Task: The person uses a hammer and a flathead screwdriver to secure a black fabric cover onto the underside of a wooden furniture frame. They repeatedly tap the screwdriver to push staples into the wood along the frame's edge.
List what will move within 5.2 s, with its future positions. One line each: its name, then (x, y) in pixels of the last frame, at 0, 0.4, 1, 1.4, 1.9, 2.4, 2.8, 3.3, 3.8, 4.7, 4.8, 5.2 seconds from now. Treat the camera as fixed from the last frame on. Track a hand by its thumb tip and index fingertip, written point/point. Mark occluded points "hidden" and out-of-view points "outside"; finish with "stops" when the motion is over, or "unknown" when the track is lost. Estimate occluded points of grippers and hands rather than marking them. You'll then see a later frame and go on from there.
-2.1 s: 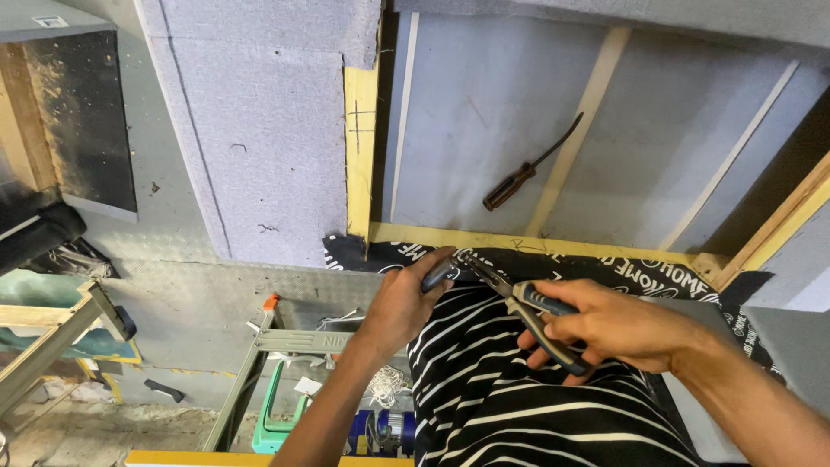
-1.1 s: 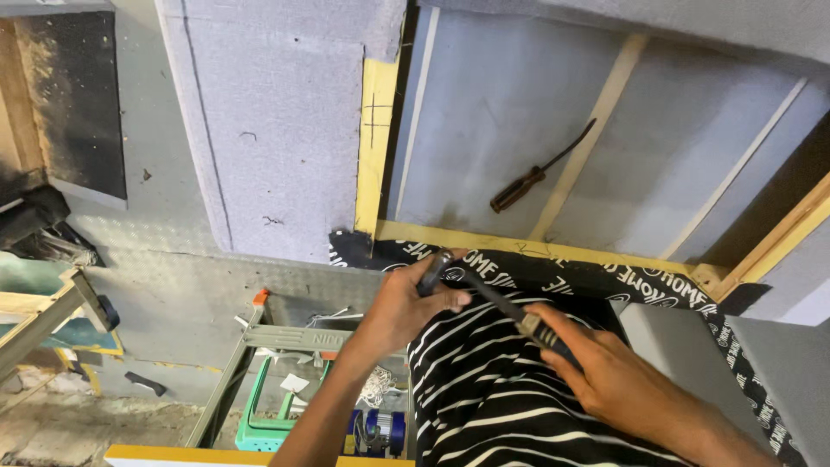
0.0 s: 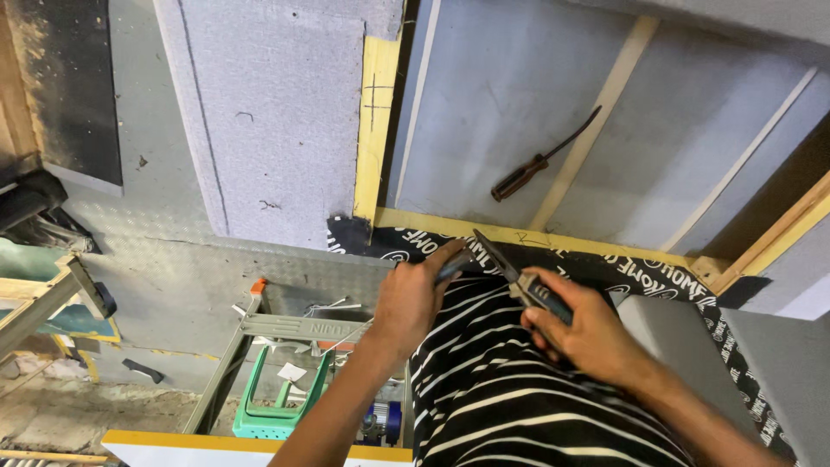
needle-nose pliers with blue-grey handles: (527, 285) (535, 321) (563, 288) (556, 290) (550, 295) (558, 295) (540, 333) (587, 294) (567, 287) (595, 316) (606, 306) (594, 302)
long black-handled screwdriver with metal cap: (446, 271) (427, 273) (452, 287) (470, 273) (471, 273) (459, 269) (440, 270) (485, 278) (493, 275) (421, 293) (410, 302) (524, 273)
left hand: (452, 275)/(461, 237) (465, 294)/(471, 271) (445, 301)/(467, 257) (466, 283)/(487, 242) (468, 282)/(491, 242) (470, 277)/(486, 238) (473, 296)/(479, 292) (476, 293)/(497, 248) (485, 290)/(504, 240) (419, 304)/(439, 292) (386, 314)/(418, 285) (534, 288)/(544, 248)
right hand: (519, 315)/(513, 277) (553, 355)/(526, 301) (568, 323)/(549, 291) (566, 324)/(551, 290) (560, 310)/(549, 290) (559, 321)/(565, 271) (559, 370)/(529, 312) (578, 327)/(562, 306) (572, 321)/(563, 287) (627, 369)/(605, 315) (602, 339)/(583, 291) (617, 320)/(608, 290)

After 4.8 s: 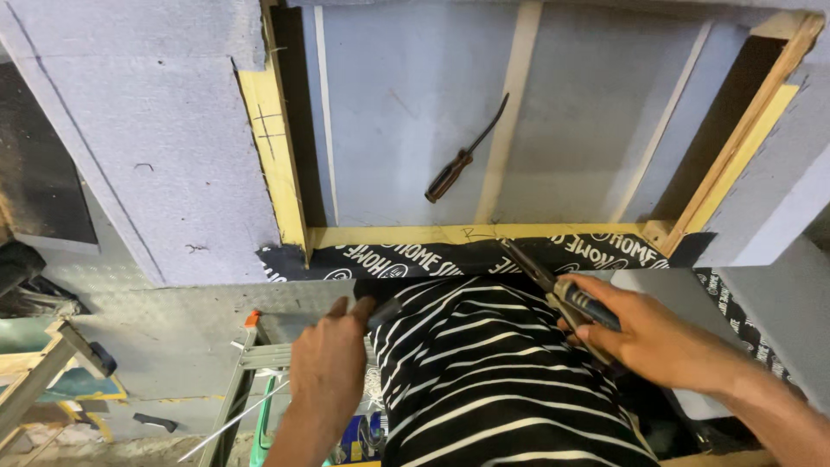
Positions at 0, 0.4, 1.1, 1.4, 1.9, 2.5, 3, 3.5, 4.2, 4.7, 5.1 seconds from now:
needle-nose pliers with blue-grey handles: (562, 293) (552, 290) (539, 280) (544, 309) (583, 298) (565, 281) (584, 294) (575, 312) (577, 279) (566, 278) (569, 331)
long black-handled screwdriver with metal cap: (373, 318) (480, 272) (462, 269) (448, 266) (357, 336) (509, 276) (504, 276) (424, 293) (503, 276) (502, 278) (473, 274)
left hand: (350, 334)/(380, 299) (490, 286)/(496, 245) (481, 283)/(473, 243) (487, 291)/(484, 256) (355, 346)/(361, 318) (480, 292)/(498, 240) (496, 292)/(504, 241) (410, 310)/(415, 305) (474, 296)/(498, 240) (476, 292)/(500, 239) (508, 299)/(509, 285)
right hand: (561, 327)/(540, 281) (572, 306)/(568, 276) (572, 317)/(550, 267) (559, 344)/(543, 291) (585, 335)/(576, 284) (579, 315)/(567, 272) (579, 318)/(591, 280) (599, 358)/(579, 306) (604, 304)/(599, 272) (594, 317)/(580, 267) (575, 361)/(546, 308)

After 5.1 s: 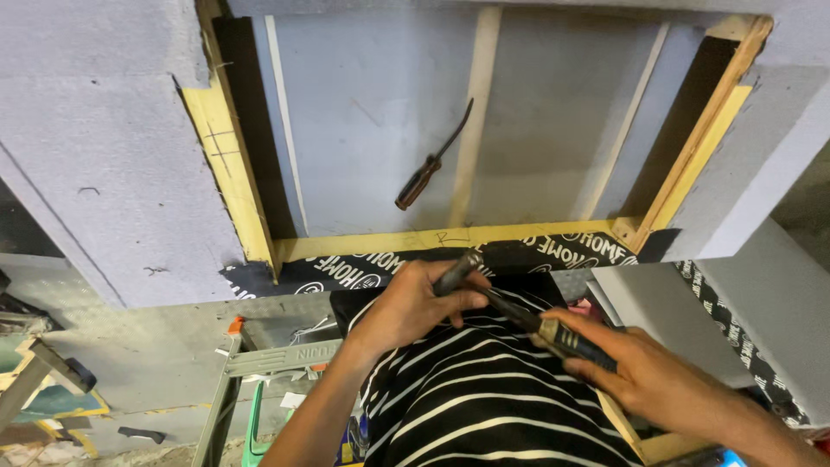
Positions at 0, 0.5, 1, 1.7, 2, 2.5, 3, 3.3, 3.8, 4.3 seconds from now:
needle-nose pliers with blue-grey handles: (547, 332) (575, 286) (564, 277) (561, 307) (593, 253) (650, 235) (588, 231) (511, 193) (506, 180) (494, 185)
long black-handled screwdriver with metal cap: (450, 278) (434, 295) (489, 276) (479, 270) (487, 233) (510, 298) (390, 233) (376, 242) (241, 276) (216, 279)
black fabric cover with white lettering: (454, 256) (454, 256) (454, 256) (454, 256) (489, 266) (465, 280) (455, 270) (447, 279) (431, 292) (447, 285)
left hand: (485, 302)/(487, 288) (399, 322)/(423, 277) (456, 295)/(483, 240) (477, 285)/(480, 250) (495, 253)/(479, 240) (485, 298)/(486, 284) (370, 253)/(376, 245) (354, 258)/(358, 243) (262, 267)/(241, 266) (249, 270)/(224, 272)
right hand: (553, 363)/(525, 309) (583, 318)/(569, 292) (586, 294)/(569, 275) (565, 333)/(569, 293) (587, 288)/(597, 242) (633, 275)/(658, 226) (576, 262)/(593, 208) (506, 215)/(527, 167) (500, 207)/(519, 163) (499, 211)/(518, 166)

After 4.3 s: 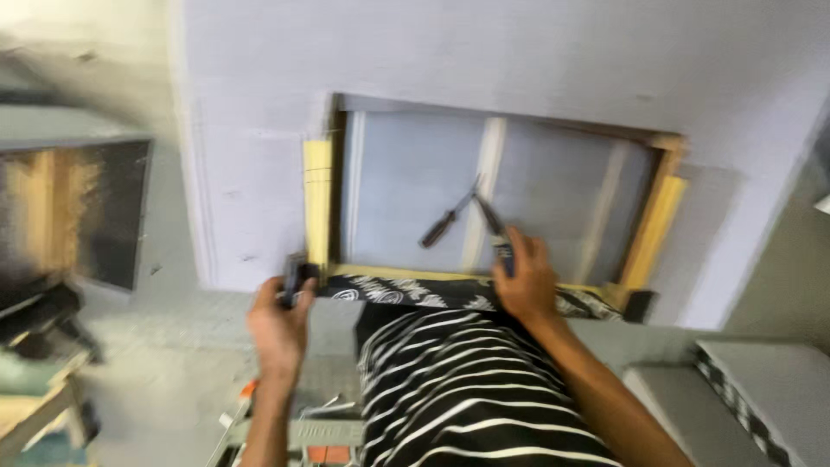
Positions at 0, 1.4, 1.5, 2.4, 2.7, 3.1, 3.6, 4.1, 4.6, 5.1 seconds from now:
needle-nose pliers with blue-grey handles: (499, 241) (422, 282) (402, 294) (388, 282) (394, 282) (407, 297) (425, 328) (455, 296) stops
long black-handled screwdriver with metal cap: (289, 284) (308, 271) (308, 269) (304, 274) (311, 286) (306, 294) (315, 309) (324, 298) (306, 303) (299, 313)
black fabric cover with white lettering: (460, 293) (474, 295) (468, 295) (473, 296) (477, 303) (485, 310) (509, 307) (494, 312) (510, 293) (509, 302)
left hand: (314, 281)/(295, 280) (323, 271)/(315, 274) (321, 272)/(313, 274) (320, 277)/(318, 278) (323, 287)/(321, 286) (324, 296)/(323, 289) (332, 318)/(319, 296) (336, 299)/(326, 287) (322, 309)/(314, 307) (323, 316)/(297, 301)
right hand: (503, 262)/(517, 228) (432, 308)/(424, 278) (409, 313)/(393, 282) (385, 298)/(399, 285) (383, 294)/(406, 277) (401, 312)/(416, 297) (422, 353)/(429, 339) (454, 316)/(462, 302) stops

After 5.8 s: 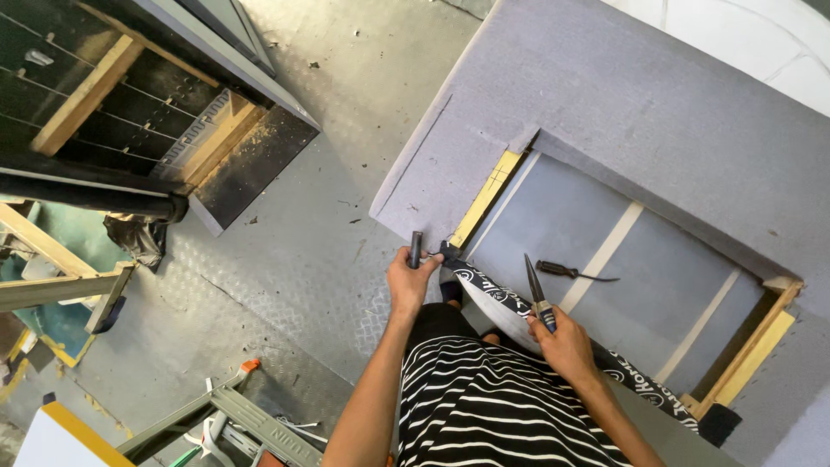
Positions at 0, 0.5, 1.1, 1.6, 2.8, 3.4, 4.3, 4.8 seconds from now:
needle-nose pliers with blue-grey handles: (541, 305) (540, 306) (538, 298) (539, 294) (555, 292) (555, 297) (645, 174) (665, 91)
long black-handled screwdriver with metal cap: (415, 253) (422, 260) (428, 248) (542, 163) (538, 208) (538, 202) stops
black fabric cover with white lettering: (591, 350) (591, 352) (587, 342) (566, 321) stops
left hand: (440, 257)/(424, 259) (440, 264)/(423, 264) (442, 250)/(437, 239) (560, 170)/(545, 182) (561, 219)/(538, 221) (558, 212)/(534, 217) (557, 207)/(537, 218) (555, 204)/(537, 217)
right hand: (531, 316)/(533, 316) (531, 318)/(534, 318) (529, 310)/(534, 312) (528, 301)/(533, 305) (540, 291)/(541, 298) (537, 297)/(534, 306) (612, 207)/(673, 163) (627, 88)/(679, 32)

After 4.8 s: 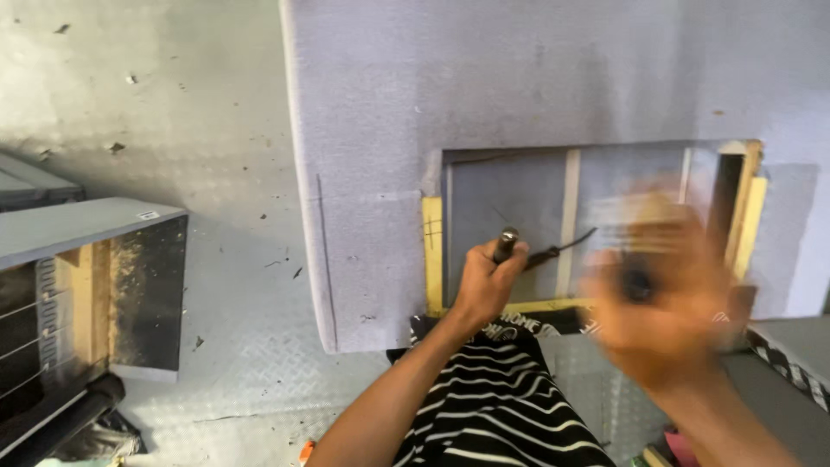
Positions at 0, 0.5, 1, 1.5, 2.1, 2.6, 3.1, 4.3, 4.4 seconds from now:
needle-nose pliers with blue-grey handles: (633, 246) (618, 298) (722, 313) (714, 322) (550, 267) (555, 265) (553, 262) stops
long black-handled screwdriver with metal cap: (503, 248) (495, 257) (597, 400) (596, 396) (434, 224) (454, 269) (446, 268) (485, 301) (470, 296)
left hand: (520, 247)/(512, 270) (524, 258)/(515, 276) (594, 408)/(581, 391) (601, 402)/(591, 386) (460, 222)/(442, 241) (486, 266)/(463, 282) (481, 262)/(458, 282) (522, 293)/(496, 312) (510, 286)/(482, 303)
right hand: (568, 230)/(594, 132) (608, 316)/(611, 252) (678, 348)/(729, 304) (679, 358)/(725, 319) (543, 288)/(563, 255) stops

